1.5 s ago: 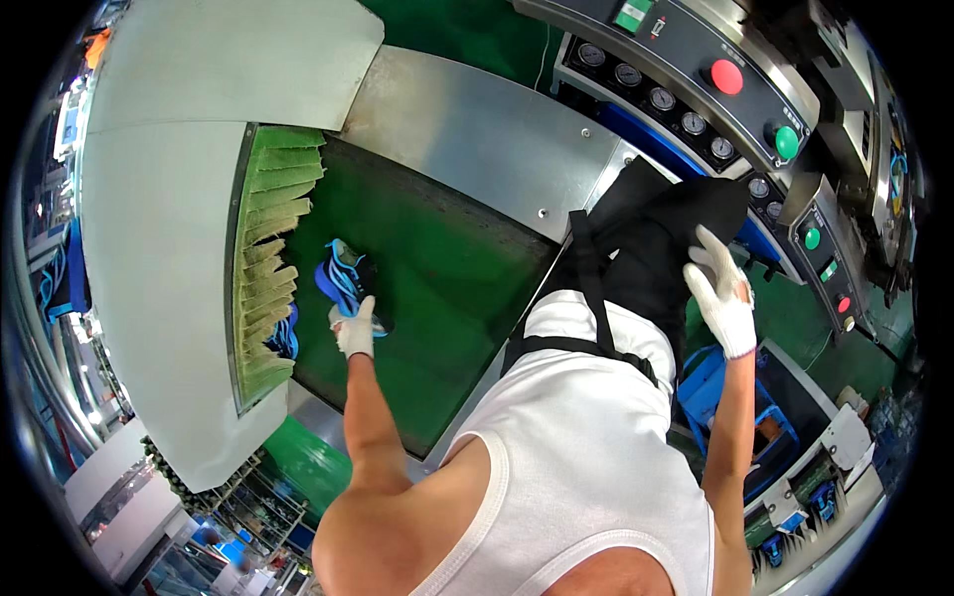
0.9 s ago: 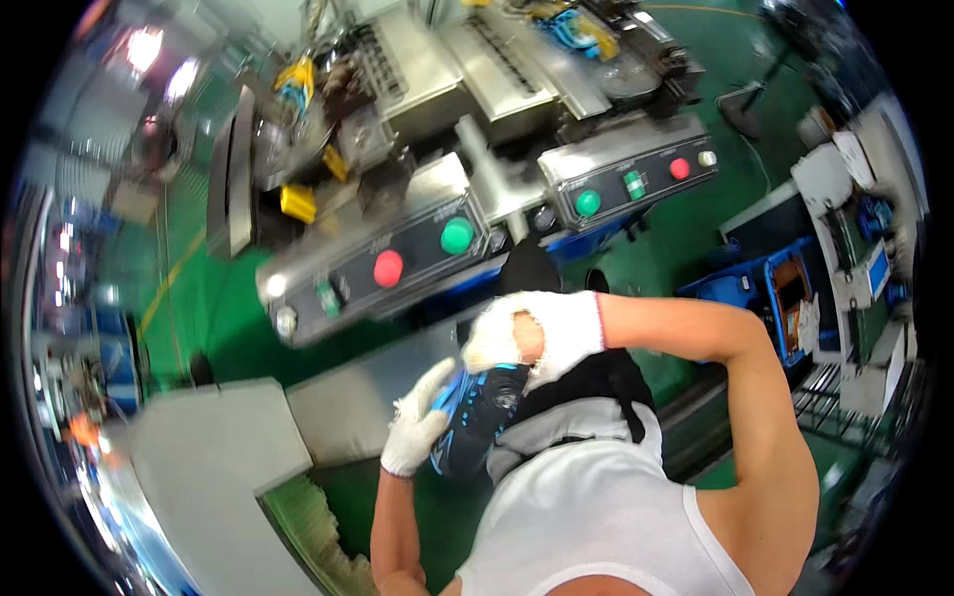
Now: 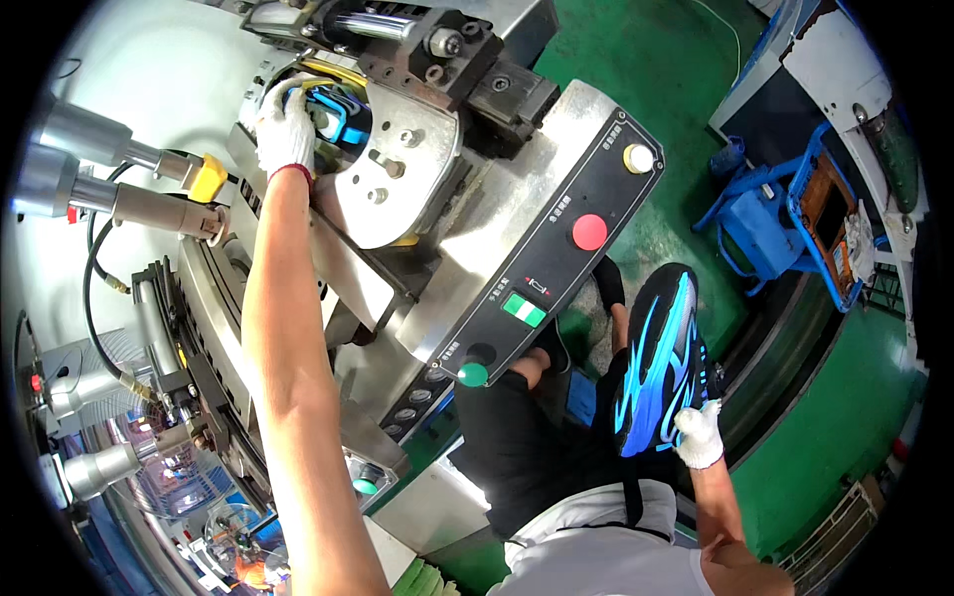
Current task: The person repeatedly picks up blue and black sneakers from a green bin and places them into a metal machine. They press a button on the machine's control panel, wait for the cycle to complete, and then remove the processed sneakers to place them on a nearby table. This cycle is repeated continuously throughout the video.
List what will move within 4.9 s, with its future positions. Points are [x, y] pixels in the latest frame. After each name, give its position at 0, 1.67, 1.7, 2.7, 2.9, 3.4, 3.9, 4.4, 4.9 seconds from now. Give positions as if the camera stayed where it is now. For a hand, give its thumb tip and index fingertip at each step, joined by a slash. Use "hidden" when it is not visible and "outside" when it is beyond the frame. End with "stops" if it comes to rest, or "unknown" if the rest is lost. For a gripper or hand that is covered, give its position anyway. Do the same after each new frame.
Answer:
blue and black sneaker: [660, 362] [271, 139] stops
blue and black sneaker: [334, 113] [441, 525] [444, 528] hidden hidden hidden hidden hidden hidden
left hand: [297, 89]/[296, 80] [510, 504]/[510, 495] [511, 502]/[511, 493] [761, 561]/[800, 576] [685, 495]/[711, 484] [507, 487]/[498, 475] [515, 586]/[509, 592] outside [521, 590]/[519, 593]
right hand: [674, 412]/[688, 394] [366, 338]/[326, 278] [395, 383]/[352, 334] [874, 390]/[882, 369] unknown

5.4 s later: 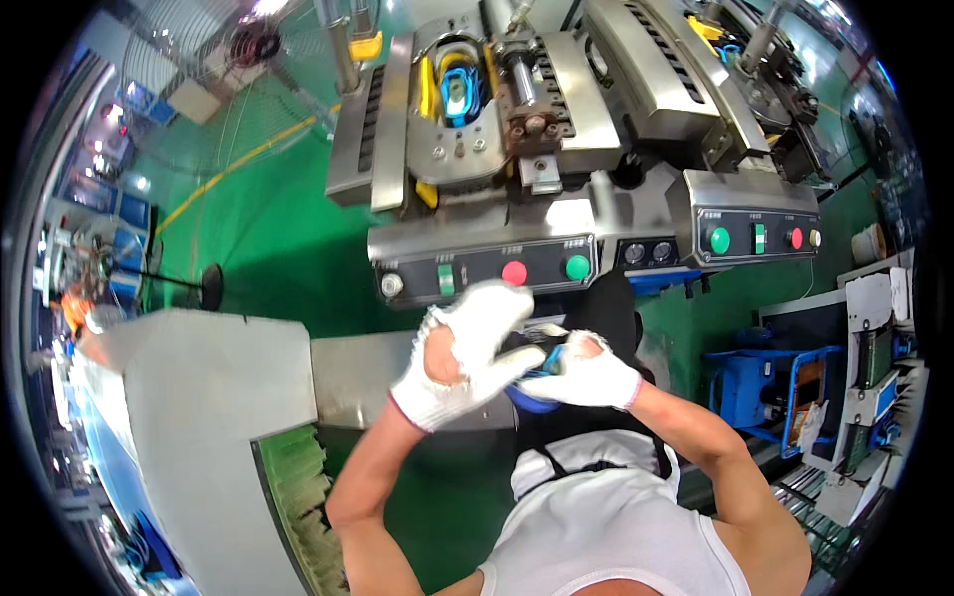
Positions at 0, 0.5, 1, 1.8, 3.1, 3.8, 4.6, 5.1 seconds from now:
blue and black sneaker: [459, 92] [442, 97] [360, 163] [374, 397] [548, 376] [882, 398] hidden hidden
blue and black sneaker: [540, 372] [663, 344] [631, 279] [481, 80] [501, 86] stops
left hand: [532, 359]/[525, 308] [460, 91]/[421, 72] [333, 194]/[294, 162] [397, 428]/[374, 412] [514, 389]/[503, 354] [784, 453]/[817, 432] [455, 427]/[444, 420] [362, 582]/[362, 587]
right hand: [530, 388]/[521, 346] [670, 406]/[651, 360] [648, 335]/[654, 312] [453, 74]/[469, 69] [588, 368]/[613, 299] [868, 403]/[869, 402] [771, 346]/[775, 345] [713, 323]/[720, 298]

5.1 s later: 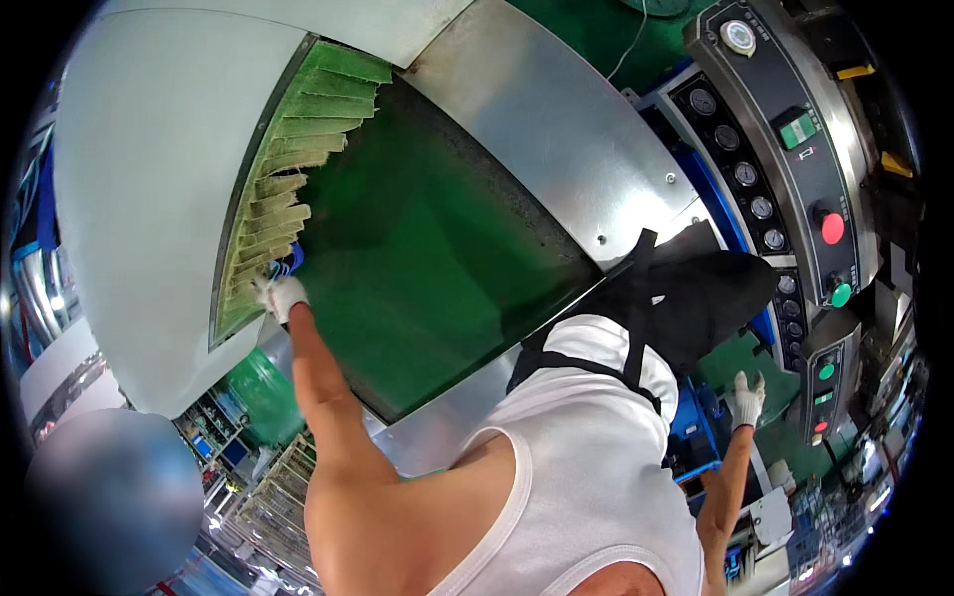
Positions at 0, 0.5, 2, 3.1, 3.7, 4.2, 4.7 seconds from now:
blue and black sneaker: hidden hidden hidden [775, 381] [738, 321] [729, 321] [750, 420]
blue and black sneaker: [285, 264] [295, 267] [770, 456] [880, 420] [898, 300] [911, 330] [911, 330]
right hand: [741, 377]/[759, 370] [762, 429]/[779, 418] [722, 437]/[721, 427] [867, 433]/[864, 426] [901, 290]/[897, 300] [818, 321]/[848, 329] [686, 429]/[727, 434]

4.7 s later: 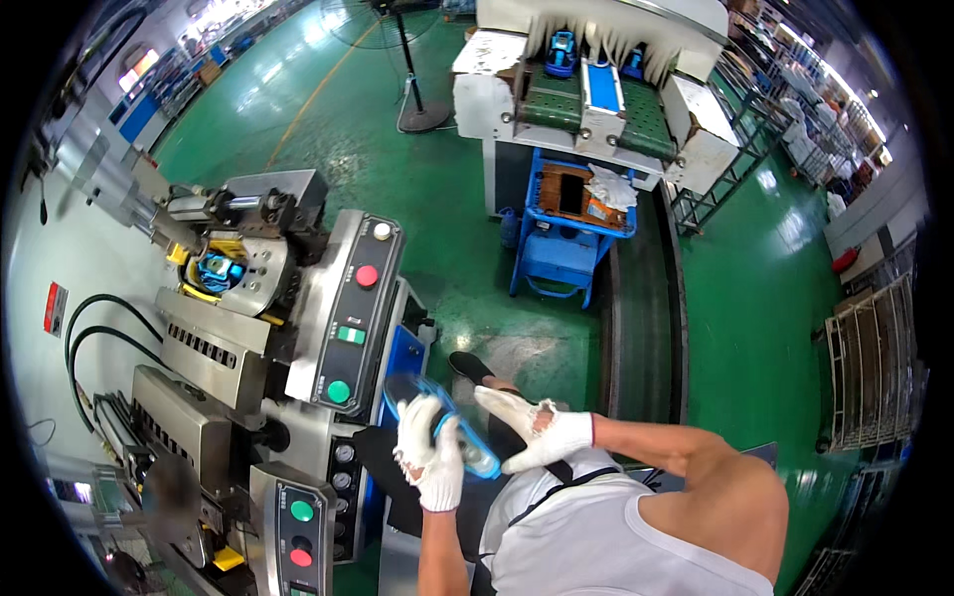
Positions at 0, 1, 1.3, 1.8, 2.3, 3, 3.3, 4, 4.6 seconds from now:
blue and black sneaker: hidden hidden hidden hidden hidden hidden hidden [178, 490] [177, 590]
blue and black sneaker: hidden hidden hidden hidden hidden outside outside [385, 468] [347, 463]
left hand: [452, 422]/[438, 405] [456, 501]/[440, 495] [456, 578]/[445, 581] outside outside outside outside [190, 476]/[167, 489] [223, 595]/outside
right hand: [506, 468]/[480, 397] [648, 114]/[669, 131] [503, 310]/[504, 294] [419, 460]/[384, 449] [516, 261]/[507, 236] [433, 495]/[399, 480] outside [436, 468]/[406, 440] [397, 471]/[389, 460]

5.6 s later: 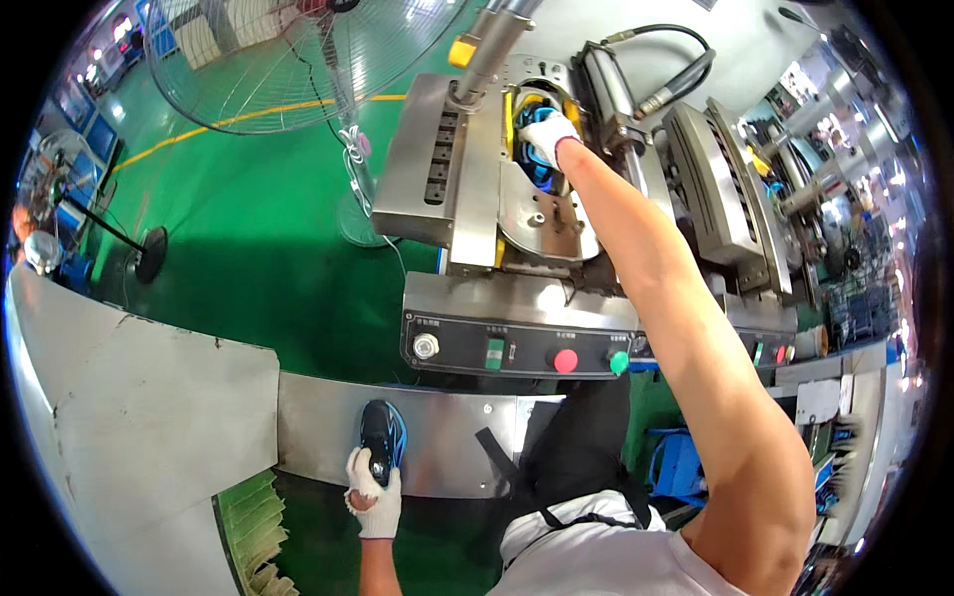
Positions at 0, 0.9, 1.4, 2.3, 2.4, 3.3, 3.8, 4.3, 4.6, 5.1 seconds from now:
blue and black sneaker: [382, 443] [608, 463] [797, 497] hidden hidden hidden hidden hidden [845, 444] [845, 444]
blue and black sneaker: [780, 200] [780, 200] [780, 200] [780, 200] [780, 200] [780, 200] [780, 200] [780, 200] [780, 200] [730, 216]
blue and black sneaker: [538, 145] [649, 136] stops
blue and black sneaker: outside outside outside outside outside outside [381, 546] [539, 449] [701, 433] [689, 451]
left hand: [396, 474]/[365, 451] [577, 454]/[580, 446] [755, 535]/[791, 519] [469, 468]/[461, 461] [442, 478]/[436, 472] outside [372, 556]/[357, 555] [584, 485]/[590, 470] [757, 358]/[785, 315] [741, 194]/[740, 181]
right hand: [528, 132]/[537, 130] [604, 516]/[619, 442] [774, 507]/[774, 505] [727, 433]/[732, 434] [712, 432]/[718, 430] [686, 383]/[696, 358] [625, 427]/[627, 390] [565, 490]/[576, 449] [704, 463]/[705, 438] [695, 477]/[687, 487]

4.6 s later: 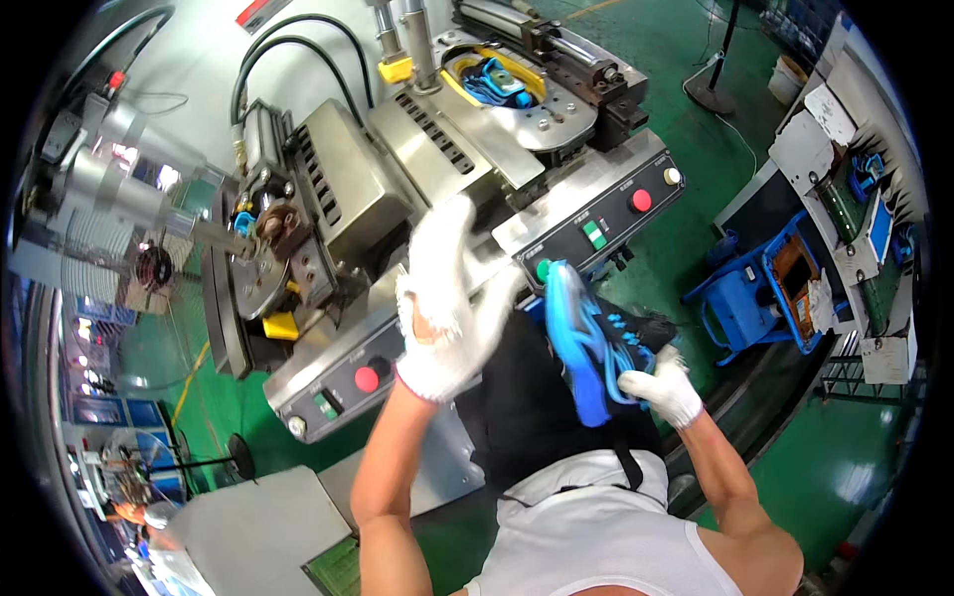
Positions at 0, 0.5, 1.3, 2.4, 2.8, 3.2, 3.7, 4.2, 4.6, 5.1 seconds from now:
blue and black sneaker: [496, 82] [491, 95] [540, 380] [522, 406] [588, 376] [835, 344] [893, 287] hidden hidden hidden
blue and black sneaker: [599, 343] [671, 307] [565, 80] [489, 69] [489, 69] [489, 69] [489, 69] hidden hidden hidden
left hand: [501, 266]/[467, 200] [478, 67]/[471, 58] [520, 405]/[539, 384] [518, 423]/[532, 405] [595, 379]/[608, 366] [783, 452]/[828, 428] [632, 418]/[646, 386] [556, 426]/[549, 405] [426, 531]/[417, 527] [387, 589]/outside
right hand: [616, 379]/[620, 339] [679, 364]/[683, 376] [585, 96]/[599, 92] [510, 291]/[517, 232] [605, 438]/[642, 361] [812, 378]/[825, 371] [883, 278]/[891, 290] [843, 287]/[850, 299] [621, 328]/[622, 295] [703, 302]/[707, 277]

